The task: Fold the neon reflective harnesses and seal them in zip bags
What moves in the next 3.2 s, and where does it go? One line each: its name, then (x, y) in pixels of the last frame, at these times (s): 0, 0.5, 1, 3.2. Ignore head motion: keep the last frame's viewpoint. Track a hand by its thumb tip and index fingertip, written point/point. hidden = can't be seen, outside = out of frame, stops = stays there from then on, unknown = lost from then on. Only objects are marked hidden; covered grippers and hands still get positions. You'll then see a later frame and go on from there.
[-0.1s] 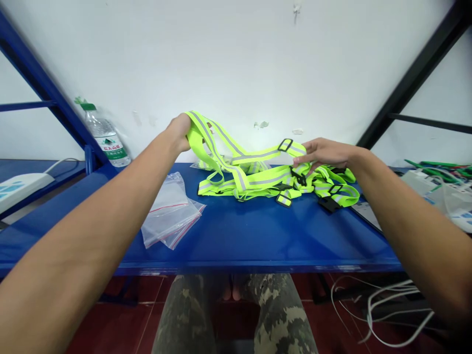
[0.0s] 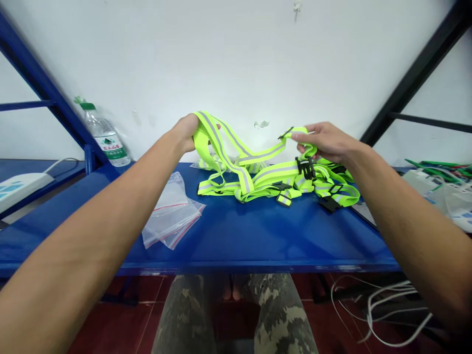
neon yellow reflective harness with black buckles: (247, 165) (238, 159) (245, 155) (289, 156)
left hand: (211, 118)/(215, 118) (243, 107)/(253, 112) (266, 151)/(285, 136) (192, 107)/(191, 117)

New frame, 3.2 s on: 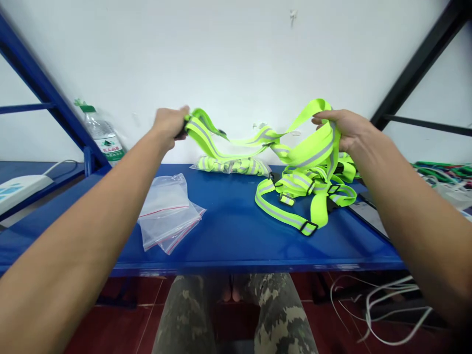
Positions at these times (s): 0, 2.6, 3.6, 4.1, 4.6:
neon yellow reflective harness with black buckles: (288, 157) (284, 122) (260, 157) (258, 165) (245, 162)
left hand: (192, 110)/(191, 119) (227, 119)/(228, 128) (229, 128)/(222, 134) (253, 123)/(251, 122) (238, 104)/(236, 108)
right hand: (311, 120)/(315, 119) (311, 69)/(318, 66) (279, 116)/(283, 111) (271, 121)/(272, 115) unknown

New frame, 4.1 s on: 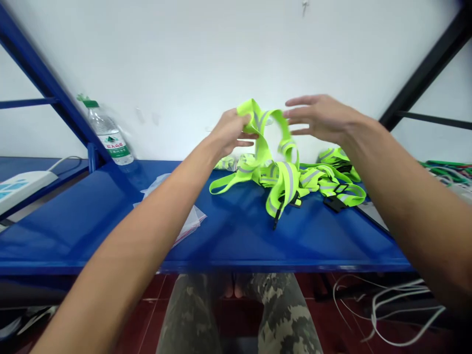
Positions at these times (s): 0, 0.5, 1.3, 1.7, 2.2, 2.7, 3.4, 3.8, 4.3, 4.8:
neon yellow reflective harness with black buckles: (265, 162) (252, 160) (261, 152) (244, 153) (271, 165) (262, 158) (235, 178) (246, 140) (253, 180) (249, 184)
left hand: (262, 119)/(259, 118) (247, 98)/(244, 102) (244, 135)/(236, 128) (222, 127)/(217, 124) (256, 166)/(260, 140) (279, 108)/(274, 101) (182, 57)/(193, 86) unknown

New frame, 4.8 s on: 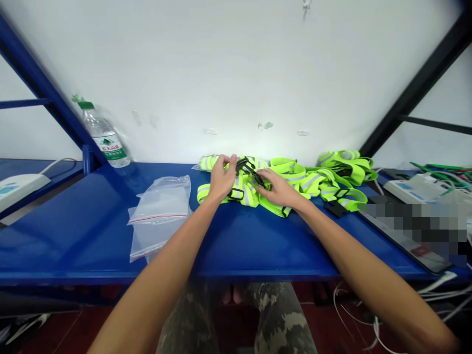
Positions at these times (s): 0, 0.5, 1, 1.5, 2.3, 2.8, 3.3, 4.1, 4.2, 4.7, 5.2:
neon yellow reflective harness with black buckles: (249, 189) (252, 189) (253, 190) (253, 194) (254, 194) (258, 194) (257, 185) (252, 156) (251, 155) (244, 164) (241, 171)
left hand: (236, 155)/(233, 167) (236, 157)/(228, 164) (234, 158)/(227, 163) (236, 160)/(237, 163) (243, 164)/(242, 178) (256, 159)/(266, 164) (236, 158)/(231, 155) (209, 114)/(196, 111) (213, 107)/(197, 103) (236, 117)/(236, 111) (237, 136)/(225, 124)
right hand: (258, 185)/(253, 177) (262, 180)/(262, 176) (261, 174)/(259, 184) (260, 177)/(260, 188) (260, 177)/(260, 189) (267, 175)/(263, 183) (290, 174)/(285, 166) (308, 164)/(296, 146) (307, 173)/(299, 168) (252, 162)/(253, 150) (240, 163)/(249, 164)

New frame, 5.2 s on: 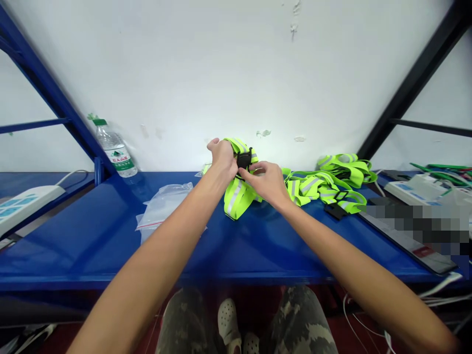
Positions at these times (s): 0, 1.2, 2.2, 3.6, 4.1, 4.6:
neon yellow reflective harness with black buckles: (240, 177) (253, 176) (249, 170) (248, 177) (259, 172) (255, 168)
left hand: (235, 145)/(224, 135) (205, 123)/(204, 134) (236, 141)/(236, 129) (246, 110)/(245, 127) (254, 172)/(252, 164) (247, 127)/(243, 124)
right hand: (239, 170)/(247, 171) (322, 123)/(310, 130) (269, 178)/(266, 168) (271, 164)/(260, 150) (295, 94)/(298, 96) (280, 133)/(285, 111)

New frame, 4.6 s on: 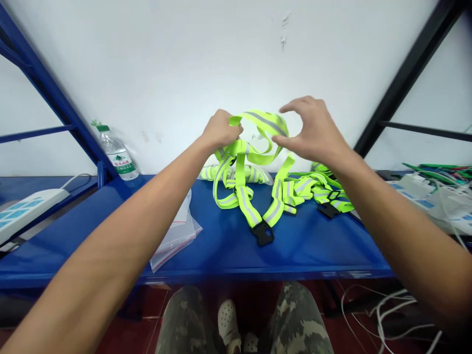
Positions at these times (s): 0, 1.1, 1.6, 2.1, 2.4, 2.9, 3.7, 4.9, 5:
neon yellow reflective harness with black buckles: (251, 169) (260, 172) (255, 180) (255, 185) (257, 185) (261, 185) (277, 162) (251, 173) (251, 170)
left hand: (242, 131)/(238, 129) (261, 156)/(258, 146) (241, 140)/(242, 133) (246, 141)/(247, 134) (243, 135)/(240, 128) (239, 139)/(230, 123) (243, 180)/(246, 174) (252, 163)/(252, 159) (250, 165)/(250, 159)
right hand: (272, 137)/(275, 117) (261, 127)/(259, 134) (269, 178)/(274, 180) (252, 177)/(247, 164) (264, 186)/(264, 180) (256, 151)/(259, 165) (325, 77)/(316, 82) (268, 145)/(262, 139) (271, 132)/(262, 123)

